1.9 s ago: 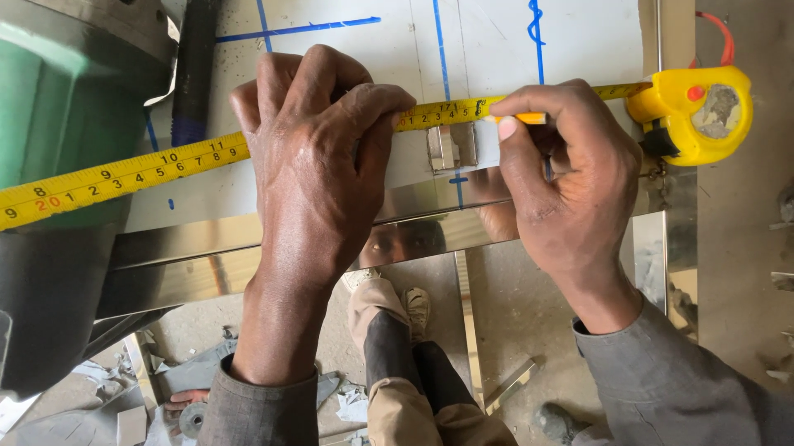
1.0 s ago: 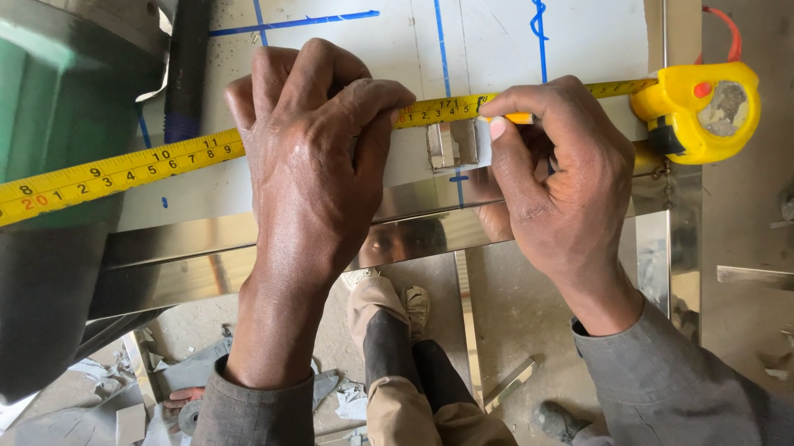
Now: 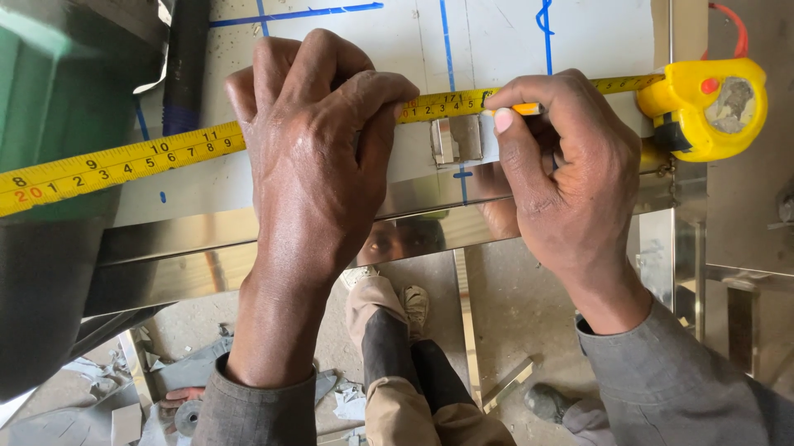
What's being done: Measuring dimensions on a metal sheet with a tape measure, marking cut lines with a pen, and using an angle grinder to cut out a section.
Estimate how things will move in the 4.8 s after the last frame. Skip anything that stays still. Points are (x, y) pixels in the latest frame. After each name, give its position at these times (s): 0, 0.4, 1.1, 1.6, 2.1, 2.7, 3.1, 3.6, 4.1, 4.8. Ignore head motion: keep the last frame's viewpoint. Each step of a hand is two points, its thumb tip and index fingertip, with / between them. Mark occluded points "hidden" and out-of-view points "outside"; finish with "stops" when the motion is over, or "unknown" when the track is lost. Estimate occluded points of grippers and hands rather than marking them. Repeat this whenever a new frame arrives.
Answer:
yellow tape measure: (710, 109) (707, 109) (703, 107) (701, 107) (691, 109) (660, 109) (651, 113) (646, 113) (649, 112) (676, 107)
short yellow pencil: (519, 109) (519, 109) (518, 110) (517, 112) (514, 86) (461, 108) (454, 112) (454, 115) (454, 117) (468, 117)
left hand: (399, 90)/(414, 91) (397, 88)/(412, 89) (395, 88)/(409, 91) (395, 88)/(409, 90) (390, 92)/(405, 92) (381, 88)/(400, 92) stops
right hand: (516, 110)/(501, 112) (514, 109)/(497, 115) (507, 107)/(500, 107) (511, 113)/(500, 116) (503, 99)/(500, 74) (456, 117)/(441, 110) (449, 123)/(434, 112) (449, 125)/(434, 118) (447, 123)/(436, 115) (455, 130)/(440, 132)

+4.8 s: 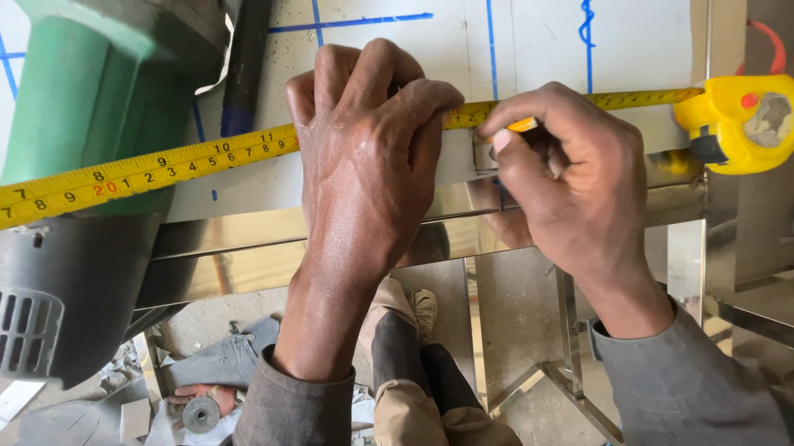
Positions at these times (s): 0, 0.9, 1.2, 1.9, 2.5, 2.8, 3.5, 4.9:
yellow tape measure: (743, 123) outside outside outside outside outside outside outside
short yellow pencil: (519, 126) hidden hidden hidden hidden hidden hidden outside
left hand: (440, 101)/(458, 103) (469, 83)/(472, 89) (461, 71)/(469, 83) outside outside outside outside outside
right hand: (505, 138)/(490, 140) (703, 105)/outside (690, 108)/(754, 48) outside outside outside outside outside

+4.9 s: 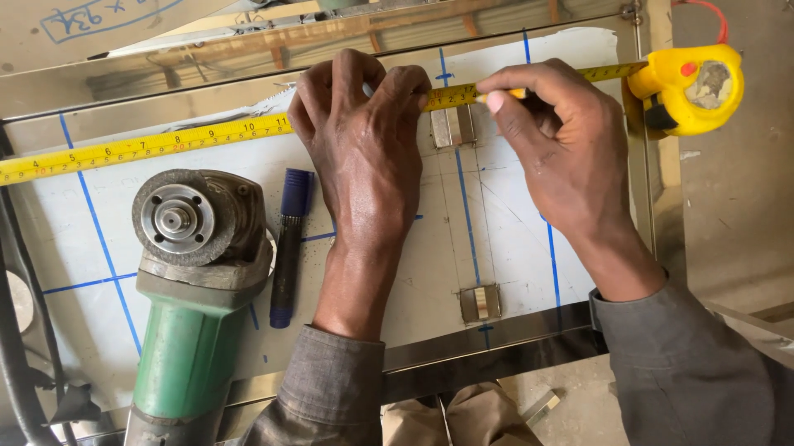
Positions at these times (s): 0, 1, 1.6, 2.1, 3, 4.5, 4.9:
yellow tape measure: (690, 89) (690, 81) (688, 79) (688, 79) (686, 85) (672, 82) (670, 86)

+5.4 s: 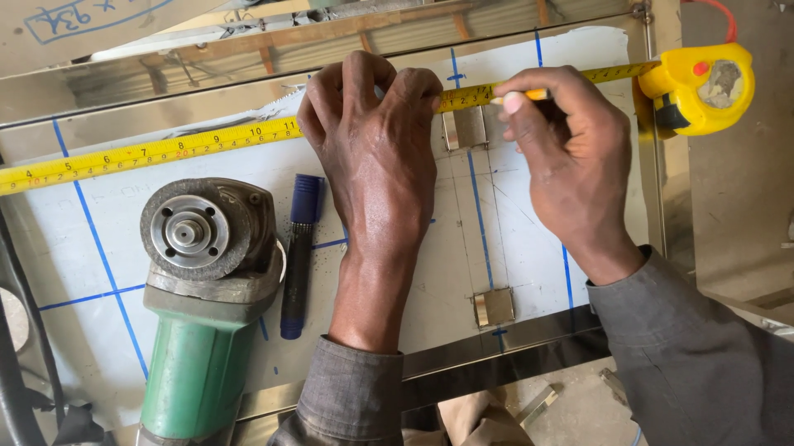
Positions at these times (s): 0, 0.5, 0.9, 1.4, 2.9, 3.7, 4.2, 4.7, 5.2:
yellow tape measure: (701, 89) (685, 96) (679, 95) (678, 95) (703, 95) outside outside (512, 14) (551, 2)
short yellow pencil: (524, 95) (474, 103) (463, 106) (463, 110) (493, 98) hidden hidden hidden hidden
left hand: (435, 90)/(437, 96) (434, 94)/(430, 100) (422, 100)/(425, 102) (424, 103)/(425, 102) (437, 93)/(435, 98) outside (469, 295)/(482, 290) (493, 259)/(491, 234) (482, 227)/(481, 204)
right hand: (510, 99)/(503, 92) (464, 107)/(455, 98) (455, 111)/(440, 101) (454, 117)/(438, 106) (504, 101)/(482, 95) (685, 23)/outside (572, 11)/outside unknown

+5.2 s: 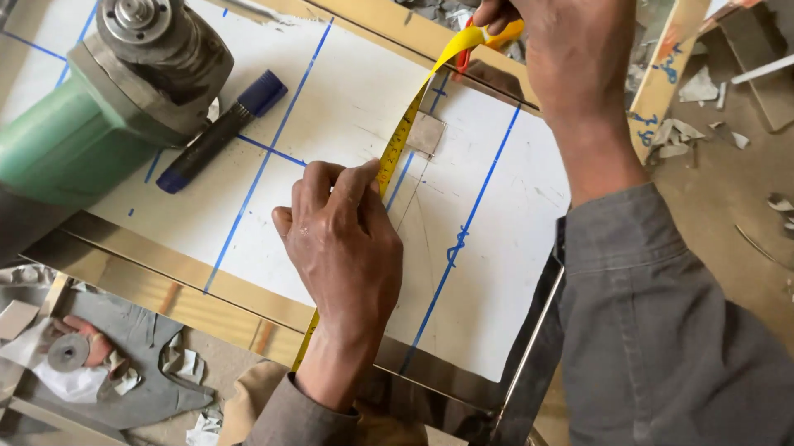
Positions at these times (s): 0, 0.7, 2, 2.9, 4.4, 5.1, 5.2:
yellow tape measure: (502, 31) (476, 34) (481, 32) (495, 29) (484, 33) stops
short yellow pencil: hidden hidden (479, 10) (451, 81) (430, 82) stops
left hand: (366, 184)/(376, 166) (360, 178)/(372, 160) (358, 174)/(376, 162) stops
right hand: outside/(497, 3) outside/(468, 1) outside/(507, 28) (429, 93)/(433, 106) (411, 97)/(410, 88) (420, 92)/(416, 95) (420, 95)/(415, 96)

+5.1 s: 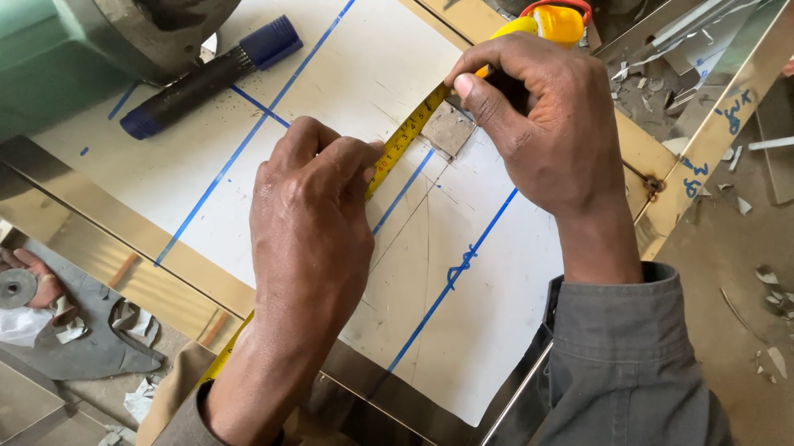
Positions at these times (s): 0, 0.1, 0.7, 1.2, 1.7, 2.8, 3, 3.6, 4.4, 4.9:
yellow tape measure: (557, 25) (556, 24) (553, 24) (553, 26) (556, 25) (544, 33) (544, 33) (544, 35) (544, 41) (543, 43)
short yellow pencil: (480, 73) (480, 73) (478, 73) (477, 76) (482, 76) (447, 105) (445, 106) (443, 112) stops
right hand: (463, 78)/(455, 81) (461, 81)/(453, 82) (458, 77)/(453, 82) (458, 78)/(453, 83) (464, 76)/(460, 80) (432, 112)/(424, 112) (432, 115)/(423, 113) (429, 119)/(419, 119) (424, 125)/(418, 123) (423, 125)/(418, 125)

